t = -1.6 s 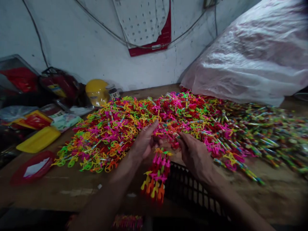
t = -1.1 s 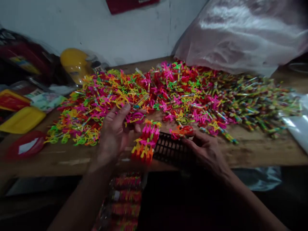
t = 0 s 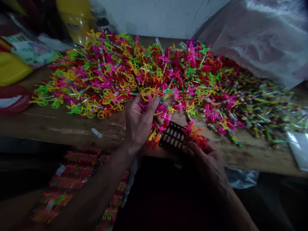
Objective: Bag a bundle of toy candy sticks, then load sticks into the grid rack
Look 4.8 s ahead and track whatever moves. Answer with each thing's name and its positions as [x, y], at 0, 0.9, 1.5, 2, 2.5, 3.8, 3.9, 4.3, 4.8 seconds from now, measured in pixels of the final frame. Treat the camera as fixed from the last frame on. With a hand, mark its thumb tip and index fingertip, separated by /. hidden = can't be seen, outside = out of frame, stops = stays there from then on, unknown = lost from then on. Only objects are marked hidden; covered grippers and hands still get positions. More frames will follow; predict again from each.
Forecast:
orange and red bicycle candy stick: [196, 137] [170, 138] [164, 143] [161, 141] stops
pink and yellow bicycle candy sticks: [152, 99] [148, 96] [146, 93] [169, 91] [164, 85] [203, 115] [199, 119] [180, 120] [174, 119]
left hand: [160, 98]/[159, 98] [156, 97]/[155, 95] [156, 93]/[156, 90] [178, 94]/[176, 91] [177, 90]/[174, 90] [199, 118]/[207, 94] [196, 108]/[202, 85] [173, 112]/[180, 107] [176, 109]/[182, 105]
right hand: [189, 143]/[187, 139] [169, 143]/[168, 138] [167, 143]/[164, 139] [165, 143]/[163, 141] [195, 110]/[191, 107] [190, 132]/[183, 127] [188, 129]/[184, 126] [177, 123]/[174, 125] [174, 124]/[171, 124]

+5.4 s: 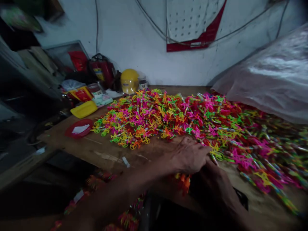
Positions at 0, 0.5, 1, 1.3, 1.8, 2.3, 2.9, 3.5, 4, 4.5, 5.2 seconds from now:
orange and green bicycle candy stick: hidden hidden hidden [218, 133] [215, 171] [225, 188] [202, 186] hidden hidden [193, 189] [192, 188]
yellow bicycle candy sticks: hidden hidden hidden [159, 125] [177, 133] [190, 151] [186, 149] hidden hidden hidden [168, 137]
left hand: [209, 159]/[211, 152] [150, 140]/[151, 139] unknown
right hand: [201, 167]/[196, 166] [166, 129]/[169, 132] [170, 122]/[173, 124] [220, 131]/[219, 135] [224, 180]/[221, 178] [219, 195]/[216, 188] [200, 190]/[198, 189] [197, 196]/[193, 186] [196, 190]/[193, 190] [198, 190]/[192, 189] [188, 136]/[189, 137]

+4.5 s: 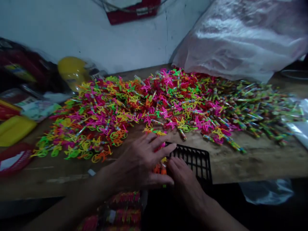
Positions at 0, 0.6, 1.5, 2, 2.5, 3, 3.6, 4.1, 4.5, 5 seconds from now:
yellow bicycle candy sticks: hidden [129, 130] hidden hidden hidden hidden hidden [131, 115] [141, 122] [156, 175]
pink and yellow bicycle candy stick: hidden hidden [185, 145] [171, 140] hidden hidden hidden [167, 143] stops
left hand: [171, 181]/[174, 147] [125, 114]/[137, 114] [163, 135]/[169, 126] [164, 137]/[170, 128] [173, 138]/[175, 136] [172, 138]/[174, 136] [173, 137]/[175, 136] [133, 98]/[143, 102] [148, 101]/[160, 97] [178, 145]/[177, 145]
right hand: [169, 170]/[165, 171] [156, 120]/[158, 120] [186, 147]/[180, 144] [172, 145]/[169, 149] [175, 151]/[171, 147] [165, 166]/[164, 168] [168, 167]/[163, 168] [157, 110]/[154, 109] [168, 102]/[169, 102] [193, 154]/[193, 153]

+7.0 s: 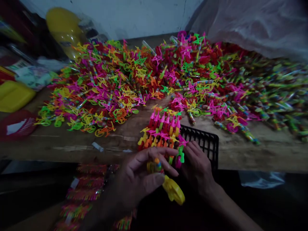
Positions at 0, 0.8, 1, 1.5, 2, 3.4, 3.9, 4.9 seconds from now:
yellow bicycle candy sticks: [169, 185] [185, 175] [199, 182] [215, 147] [189, 127] hidden [183, 126] [183, 126]
left hand: [167, 174]/[172, 172] [187, 171]/[181, 149] [206, 178]/[186, 134] [194, 115]/[192, 97] [180, 119]/[189, 111] [189, 120]/[191, 121] [141, 72]/[137, 81] [151, 52]/[162, 50]
right hand: [182, 154]/[177, 151] [215, 156]/[213, 140] [212, 173]/[197, 154] [208, 149]/[202, 141] [188, 131]/[182, 130] [186, 129]/[181, 132] [172, 72]/[166, 66] [218, 141]/[212, 138]

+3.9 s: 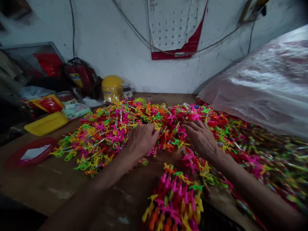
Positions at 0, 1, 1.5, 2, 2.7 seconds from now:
yellow and green bicycle candy stick: hidden [228, 222] outside outside outside
left hand: [161, 133]/[156, 137] [176, 138]/[185, 138] [224, 203]/[226, 190] [213, 193]/[217, 183] [215, 187]/[222, 178]
right hand: [187, 134]/[182, 128] outside outside outside outside

